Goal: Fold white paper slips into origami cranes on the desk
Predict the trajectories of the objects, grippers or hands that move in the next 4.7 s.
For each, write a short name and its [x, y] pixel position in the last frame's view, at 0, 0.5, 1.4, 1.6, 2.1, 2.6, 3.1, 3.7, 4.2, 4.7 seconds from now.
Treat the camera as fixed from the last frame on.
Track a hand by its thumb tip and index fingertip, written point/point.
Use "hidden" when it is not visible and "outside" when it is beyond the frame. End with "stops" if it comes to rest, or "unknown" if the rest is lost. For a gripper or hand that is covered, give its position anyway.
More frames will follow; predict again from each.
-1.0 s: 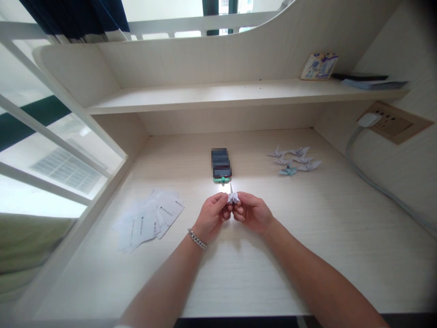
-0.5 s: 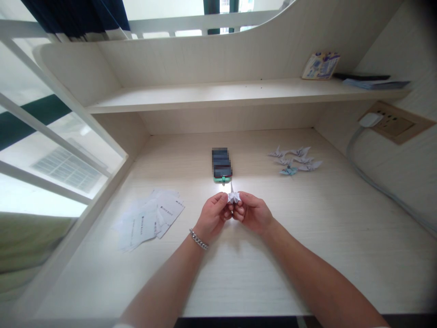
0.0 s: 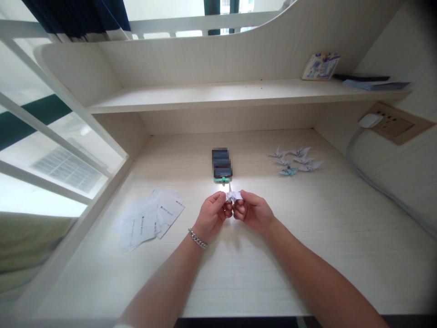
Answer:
white origami crane: [233, 197] [234, 197] [238, 192] [241, 190] [235, 194] [238, 191] [233, 195] [231, 193] [236, 187] [256, 175]
left hand: [226, 194]/[228, 202] [227, 195]/[227, 203] [223, 192]/[223, 201] [218, 189]/[220, 199] [225, 194]/[225, 202] [217, 190]/[219, 200] [226, 195]/[226, 203] [228, 194]/[227, 202] [228, 195]/[227, 200] [236, 203]/[233, 208]
right hand: [242, 191]/[241, 204] [250, 185]/[252, 205] [245, 187]/[248, 199] [247, 185]/[249, 197] [243, 188]/[244, 201] [243, 187]/[246, 199] [246, 184]/[247, 198] [235, 195]/[235, 196] [242, 190]/[242, 192] [260, 179]/[259, 179]

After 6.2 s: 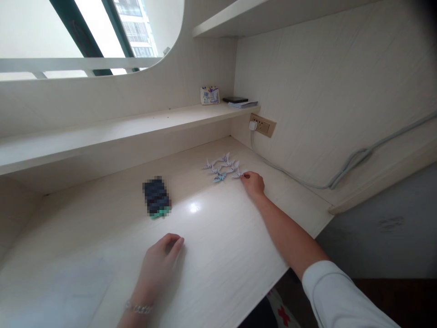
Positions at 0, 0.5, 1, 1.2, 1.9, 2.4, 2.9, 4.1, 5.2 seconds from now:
left hand: [183, 241]/[181, 244] [183, 240]/[182, 244] [183, 240]/[182, 244] [182, 241]/[181, 245] [143, 270]/[147, 271] outside outside outside outside
right hand: [242, 176]/[243, 176] [242, 176]/[243, 175] [243, 177]/[244, 175] [244, 180]/[243, 181] [172, 235]/[174, 237] [165, 245]/[170, 244] [166, 247]/[171, 246] [165, 249]/[171, 249] [166, 253]/[171, 254]

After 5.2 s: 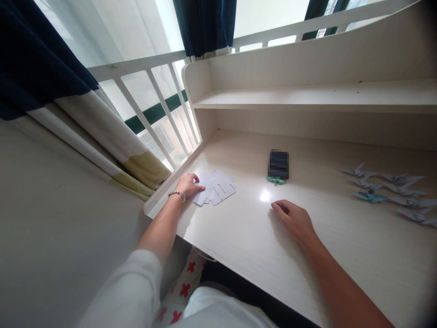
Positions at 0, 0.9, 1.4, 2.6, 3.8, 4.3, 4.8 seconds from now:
white printed paper slip: [203, 192] [217, 187] [273, 208] [276, 209] [282, 200] [285, 206] [286, 200]
left hand: [205, 189]/[199, 182] [211, 172]/[210, 175] [265, 195]/[262, 192] [268, 202]/[265, 192] [270, 201]/[266, 199] [277, 198]/[275, 199] [276, 198]/[278, 196]
right hand: [275, 205]/[274, 208] [274, 204]/[270, 204] [288, 200]/[283, 203] [292, 203]/[293, 203] [297, 201]/[294, 201] [300, 202]/[300, 196] [301, 206]/[299, 202]

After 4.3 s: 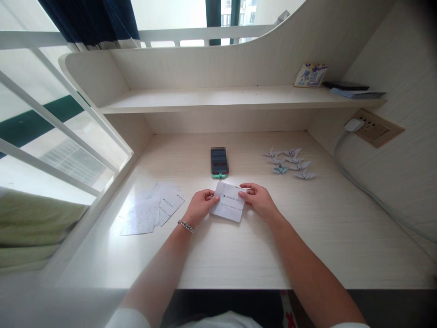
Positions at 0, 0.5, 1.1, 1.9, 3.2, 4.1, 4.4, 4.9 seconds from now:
left hand: [221, 197]/[220, 198] [219, 198]/[220, 195] [220, 216]/[227, 214] [221, 199]/[217, 194] [218, 198]/[215, 199] stops
right hand: [239, 194]/[239, 188] [240, 198]/[237, 195] [244, 213]/[232, 212] [238, 199]/[239, 199] [241, 199]/[243, 199] stops

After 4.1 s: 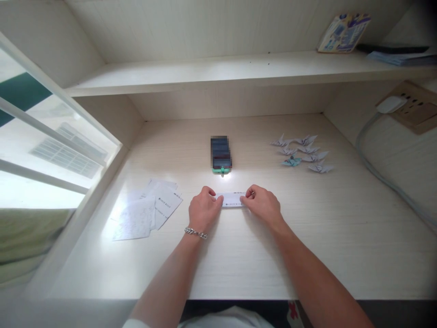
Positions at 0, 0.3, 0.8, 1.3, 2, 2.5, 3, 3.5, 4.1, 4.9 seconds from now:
left hand: [220, 198]/[214, 196] [220, 198]/[214, 197] [220, 198]/[216, 199] [221, 197]/[218, 199] [222, 196]/[217, 199] [222, 196]/[214, 199] [223, 199]/[228, 199] [227, 222]/[229, 207] [228, 228]/[231, 209] [226, 226]/[230, 212]
right hand: [245, 198]/[247, 199] [246, 199]/[247, 199] [246, 198]/[247, 199] [246, 198]/[247, 199] [245, 196]/[248, 198] [245, 196]/[249, 197] [236, 209]/[227, 204] [233, 226]/[235, 205] [227, 230]/[228, 209] [234, 229]/[239, 208]

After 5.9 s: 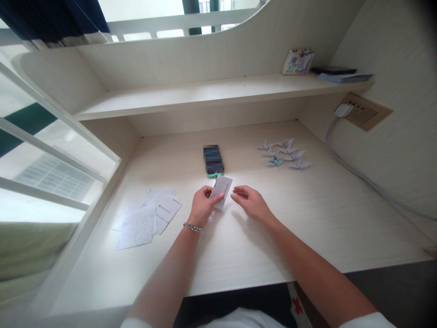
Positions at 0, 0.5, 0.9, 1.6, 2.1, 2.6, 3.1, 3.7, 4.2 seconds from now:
white printed paper slip: [221, 192] [218, 193] [221, 193] [224, 201] [222, 202] [222, 198] [231, 203] stops
left hand: [225, 195]/[218, 196] [221, 194]/[222, 192] [216, 190]/[217, 190] [219, 194]/[219, 195] [218, 194]/[218, 196] [216, 193]/[216, 195] [218, 204]/[220, 206] [218, 203]/[219, 207] [222, 198]/[222, 203]
right hand: [233, 196]/[233, 190] [223, 190]/[224, 194] [227, 190]/[226, 194] [229, 196]/[228, 198] [233, 199]/[231, 201] [229, 191]/[229, 194] [233, 188]/[233, 191] [234, 187]/[234, 189] [232, 188]/[231, 191]

